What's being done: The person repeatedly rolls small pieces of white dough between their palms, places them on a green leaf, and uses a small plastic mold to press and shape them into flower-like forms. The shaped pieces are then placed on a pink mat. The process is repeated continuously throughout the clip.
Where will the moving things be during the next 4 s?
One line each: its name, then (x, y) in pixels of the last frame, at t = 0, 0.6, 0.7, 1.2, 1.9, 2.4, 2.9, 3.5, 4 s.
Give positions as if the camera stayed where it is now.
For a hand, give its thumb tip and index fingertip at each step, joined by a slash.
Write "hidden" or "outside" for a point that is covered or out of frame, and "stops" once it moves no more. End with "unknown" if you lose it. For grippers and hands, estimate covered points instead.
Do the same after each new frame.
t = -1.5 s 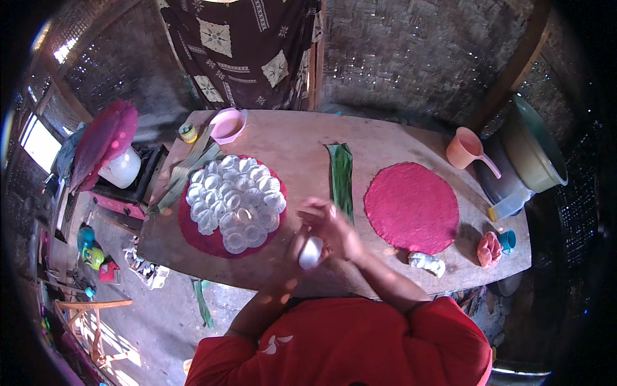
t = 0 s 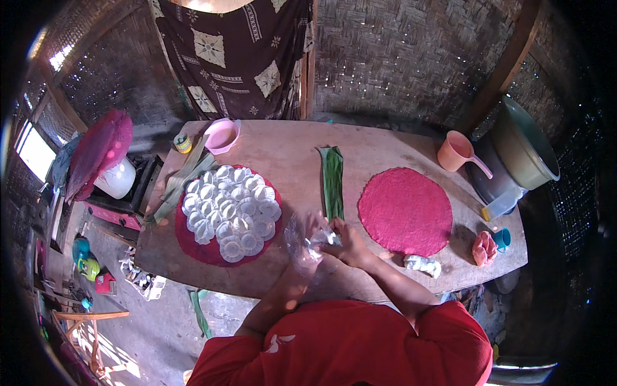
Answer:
white dough piece: (326, 237) (337, 216) (337, 217) (338, 172) (340, 205) (339, 166) (342, 184) (344, 206) (342, 205)
clear plastic sheet: (304, 244) (325, 215) (324, 213) (342, 183) (332, 213) (344, 169) (329, 212) (303, 215) (303, 215)
left hand: (317, 223)/(325, 209) (349, 263)/(343, 242) (349, 264)/(342, 244) (350, 266)/(342, 246) (347, 265)/(343, 245) (346, 265)/(341, 247) (326, 207)/(319, 201) (321, 191)/(340, 194) (338, 214)/(336, 204)
right hand: (319, 244)/(325, 224) (336, 226)/(342, 202) (335, 228)/(341, 201) (330, 181)/(340, 162) (332, 215)/(338, 195) (333, 172)/(336, 155) (337, 188)/(344, 181) (354, 204)/(354, 193) (350, 208)/(351, 199)

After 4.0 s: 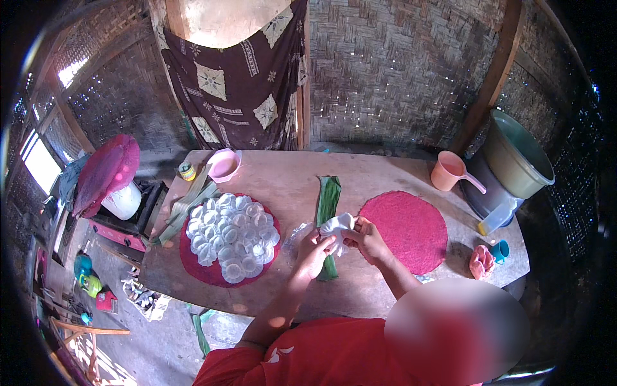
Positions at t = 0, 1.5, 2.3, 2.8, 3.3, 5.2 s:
white dough piece: (336, 229) (327, 239) (341, 252) (342, 255) (336, 251) (416, 215)
left hand: (333, 237)/(331, 228) (309, 226)/(320, 232) (320, 230)/(334, 236) (346, 252)/(339, 250) (343, 253)/(337, 244) (312, 254)/(322, 257)
right hand: (344, 231)/(345, 223) (345, 227)/(335, 227) (348, 244)/(341, 224) (347, 250)/(341, 217) (348, 248)/(344, 216) (423, 214)/(428, 196)

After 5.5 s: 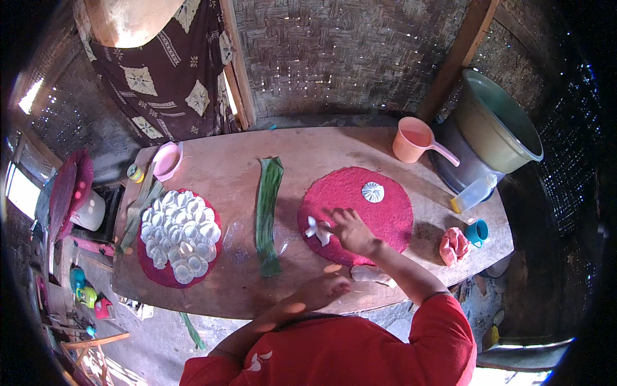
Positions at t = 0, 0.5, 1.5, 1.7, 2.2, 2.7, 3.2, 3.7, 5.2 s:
white dough piece: hidden hidden hidden hidden hidden (384, 222) (345, 253) (268, 303) (218, 250)
large log of white dough: (371, 275) (359, 270) (333, 258) (335, 262) (394, 258) (374, 268) stops
clear plastic sheet: (251, 246) (251, 246) (251, 246) (251, 246) (251, 246) (251, 246) (251, 246) (251, 246) (261, 239)
left hand: (345, 290)/(345, 283) (367, 284)/(373, 264) (327, 264)/(326, 263) (331, 259)/(333, 260) (388, 270)/(376, 261) (364, 235)/(345, 199) (311, 270)/(332, 208) (234, 281)/(260, 217) (197, 231)/(225, 217)
right hand: (339, 231)/(326, 218) (321, 242)/(316, 225) (350, 218)/(347, 213) (340, 244)/(342, 236) (433, 217)/(419, 233) (392, 255)/(390, 220) (278, 349)/(241, 273) (266, 345)/(252, 230) (262, 229)/(268, 219)

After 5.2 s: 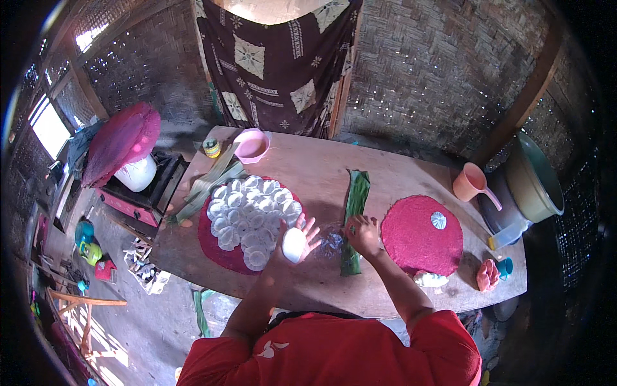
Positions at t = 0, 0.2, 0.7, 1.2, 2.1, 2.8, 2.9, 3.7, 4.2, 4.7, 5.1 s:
white dough piece: (294, 244) (300, 234) (333, 242) (353, 232) (359, 201) (357, 223) (357, 223) (363, 183) (404, 197) (362, 221) (356, 222)
clear plastic sheet: (334, 241) (360, 227) (323, 249) (337, 237) (347, 205) (344, 230) (343, 230) (359, 212) (397, 234) (370, 245) (369, 244)
left hand: (280, 221)/(305, 214) (289, 212)/(309, 206) (323, 217)/(342, 216) (356, 275)/(356, 260) (357, 283)/(353, 266) (356, 282)/(353, 265) (356, 283)/(352, 266) (343, 225)/(329, 211) (352, 220)/(352, 208) (358, 224)/(359, 222) (356, 230)/(355, 220)
right hand: (343, 232)/(350, 224) (356, 215)/(352, 197) (334, 242)/(341, 226) (347, 231)/(355, 219) (352, 207)/(365, 187) (350, 230)/(358, 210) (350, 230)/(357, 210) (353, 194)/(358, 180) (398, 197)/(397, 194) (375, 209)/(369, 210) (377, 208)/(370, 210)

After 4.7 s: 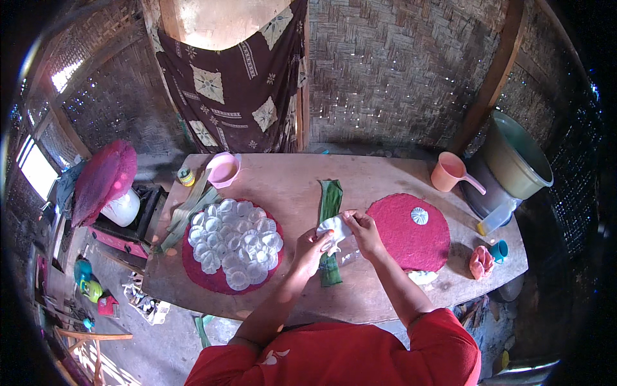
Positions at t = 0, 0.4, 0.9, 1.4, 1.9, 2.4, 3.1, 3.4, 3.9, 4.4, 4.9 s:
white dough piece: (334, 230) (329, 231) (316, 228) (333, 239) (330, 241) (431, 225) (425, 233) stops
white dough piece: hidden hidden (358, 231) (358, 231) (358, 231) (358, 231) (358, 231) (358, 229) (387, 221) (346, 237) (329, 243)
clear plastic sheet: (345, 253) (343, 251) (343, 251) (343, 251) (343, 251) (343, 251) (343, 251) (345, 252) (346, 239) (331, 219) (325, 251)
left hand: (331, 234)/(332, 231) (331, 239)/(329, 230) (297, 224)/(315, 222) (306, 223)/(327, 228) (314, 226)/(328, 232) (268, 244)/(280, 247) (308, 253)/(307, 249) (324, 246)/(325, 239) (322, 236)/(318, 236) (292, 234)/(303, 234) (342, 296)/(337, 278)
right hand: (346, 216)/(341, 217) (349, 214)/(344, 218) (336, 231)/(330, 232) (343, 223)/(338, 224) (338, 240)/(339, 232) (436, 211)/(427, 223) (400, 225)/(402, 221) (357, 233)/(364, 221) (398, 213)/(388, 216) (351, 231)/(340, 224) (328, 257)/(337, 233)

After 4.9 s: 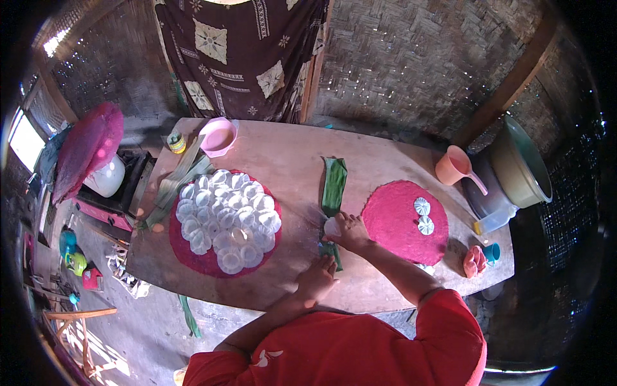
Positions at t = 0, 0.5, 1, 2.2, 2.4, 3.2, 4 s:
white dough piece: (333, 228) (336, 189) (337, 216) (353, 208) (382, 204) (343, 223) (326, 223)
clear plastic sheet: (326, 235) (322, 193) (322, 216) (331, 231) (324, 263) (317, 284) (317, 284)
left hand: (338, 282)/(333, 262) (339, 284)/(333, 265) (340, 281)/(334, 263) (321, 222)/(316, 219) (327, 235)/(321, 224) (331, 214)/(333, 209) (301, 207)/(311, 208)
right hand: (326, 239)/(337, 214) (329, 195)/(341, 179) (327, 216)/(336, 202) (348, 205)/(353, 196) (370, 204)/(378, 196) (344, 212)/(346, 211) (341, 220)/(346, 209)

